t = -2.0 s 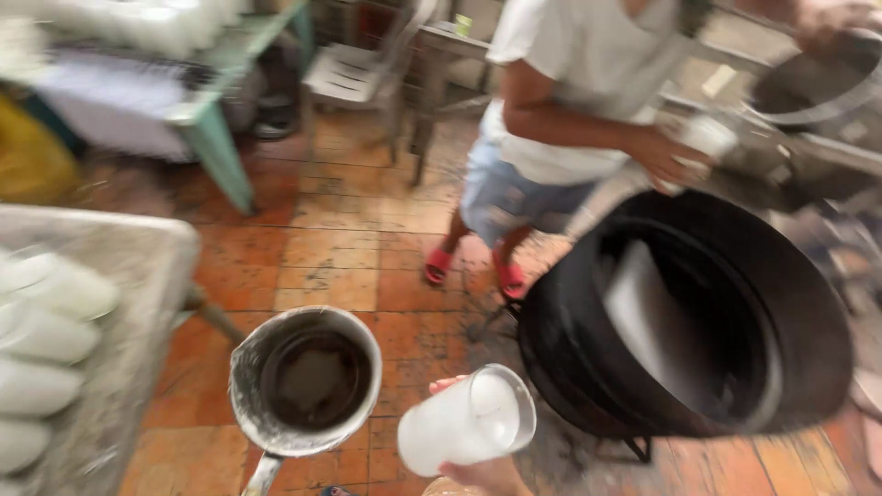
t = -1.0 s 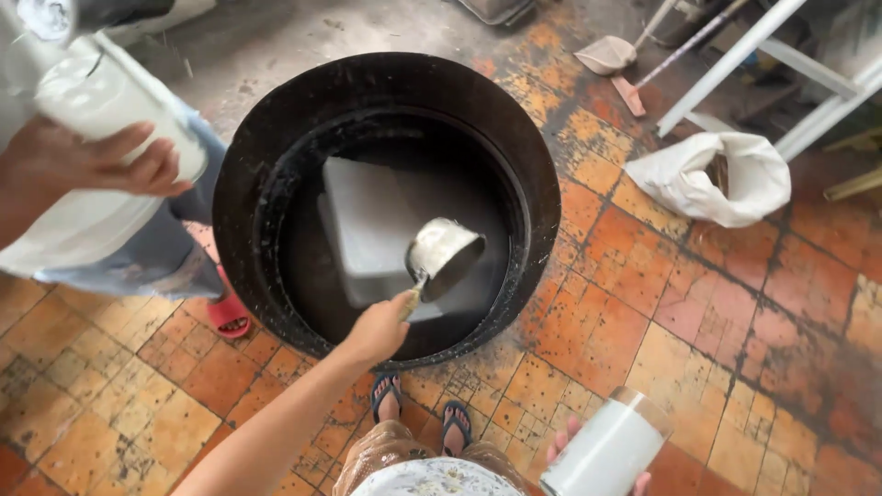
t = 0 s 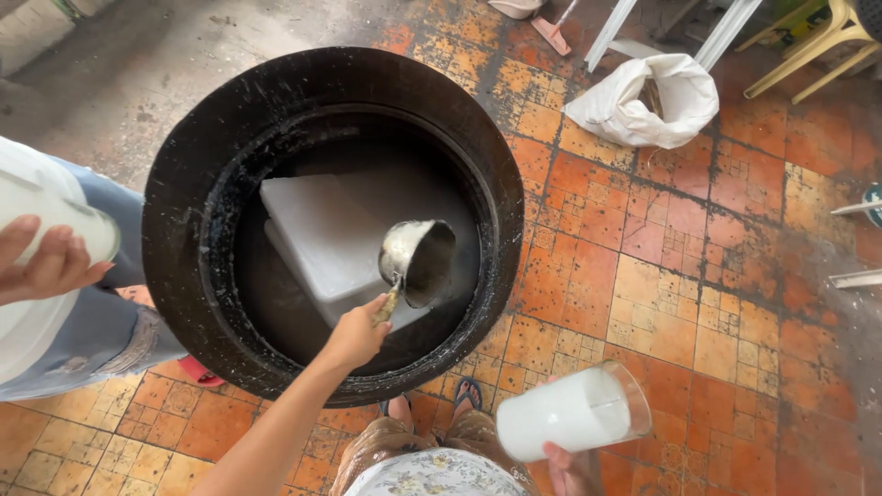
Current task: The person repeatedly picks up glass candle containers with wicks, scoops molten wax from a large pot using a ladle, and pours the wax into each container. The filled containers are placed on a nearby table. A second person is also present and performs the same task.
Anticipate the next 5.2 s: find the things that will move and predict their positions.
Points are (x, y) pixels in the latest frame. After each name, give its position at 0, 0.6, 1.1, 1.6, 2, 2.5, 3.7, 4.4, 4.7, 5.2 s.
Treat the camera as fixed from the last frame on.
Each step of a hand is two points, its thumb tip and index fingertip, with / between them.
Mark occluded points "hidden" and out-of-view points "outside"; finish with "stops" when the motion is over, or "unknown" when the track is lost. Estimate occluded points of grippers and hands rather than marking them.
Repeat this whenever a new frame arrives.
metal ladle pot with wooden handle: (418, 262) (360, 223) (358, 204) (389, 188) (400, 190) (399, 191) (401, 190) (403, 183) (396, 191) (353, 239)
glass jar with white candle: (572, 412) (500, 368) (484, 282) (476, 272) (473, 275) hidden (471, 277) (474, 280) (477, 296) (485, 313)
left hand: (385, 323)/(382, 294) (309, 425)/(288, 360) (334, 470)/(288, 399) (359, 495)/(310, 411) outside/(314, 422) outside/(292, 415) outside/(310, 436) outside/(315, 430) outside/(316, 413) (349, 385)/(321, 348)
right hand: (546, 440)/(569, 378) (457, 392)/(500, 320) (456, 320)/(480, 259) (444, 315)/(464, 251) (438, 318)/(457, 247) unknown

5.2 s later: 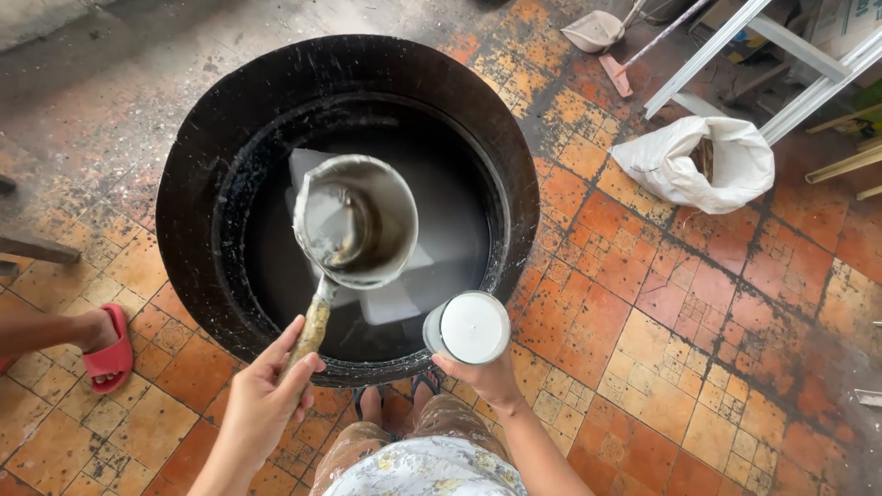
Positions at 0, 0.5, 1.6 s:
metal ladle pot with wooden handle: (356, 222) (381, 276) (289, 296)
glass jar with white candle: (469, 328) (469, 335) (408, 357)
left hand: (313, 362)/(298, 320) (333, 389)/(337, 347) (282, 452)/(265, 408)
right hand: (437, 359)/(462, 306) (438, 366)/(463, 315) (382, 394)/(392, 322)

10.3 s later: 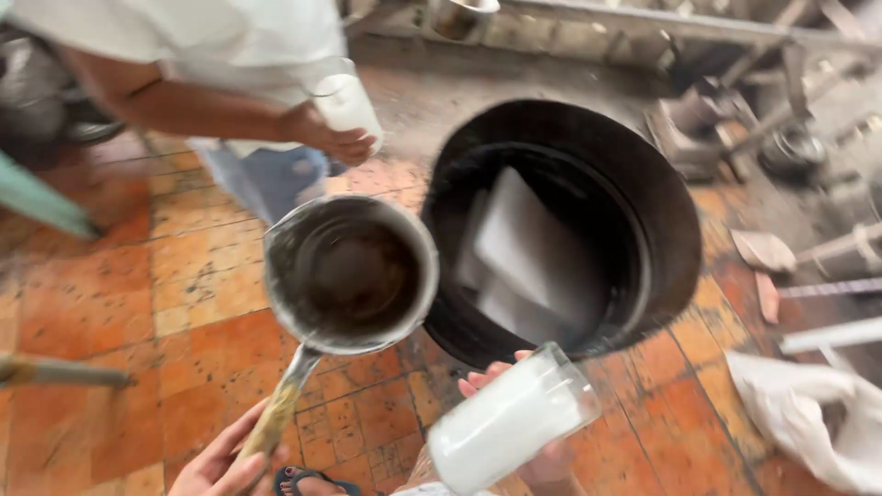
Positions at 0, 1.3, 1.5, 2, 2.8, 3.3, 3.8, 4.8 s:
metal ladle pot with wooden handle: (350, 274) (608, 291) (623, 273) (627, 216) (611, 184) (619, 191) (624, 191) (633, 196)
glass jar with white candle: (511, 419) (700, 414) (699, 412) (679, 332) (615, 283) (614, 286) stops
left hand: (260, 456)/(265, 405) (578, 315)/(579, 302) (586, 300)/(579, 286) (550, 315)/(538, 277) (513, 367)/(501, 301) (515, 391)/(511, 318) (530, 405)/(511, 329) (511, 422)/(516, 332)
right hand: (558, 445)/(521, 358) (740, 419)/(701, 396) (718, 421)/(701, 394) (645, 340)/(685, 313) (581, 300)/(627, 265) (581, 299)/(625, 262) (585, 300)/(627, 262) (587, 305)/(627, 271)

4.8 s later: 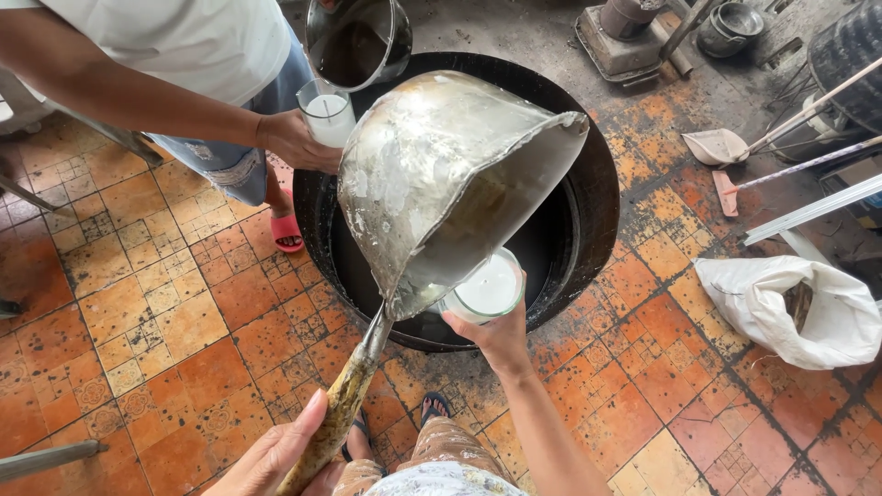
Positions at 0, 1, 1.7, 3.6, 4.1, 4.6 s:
metal ladle pot with wooden handle: (455, 186) (489, 184) (439, 239) hidden hidden outside
glass jar with white candle: (484, 287) (540, 329) (501, 372) outside outside outside
left hand: outside/(326, 399) (418, 308)/(409, 274) (391, 345)/(384, 316) unknown
right hand: (447, 316)/(494, 260) (504, 348)/(552, 302) (465, 396)/(499, 333) outside outside outside

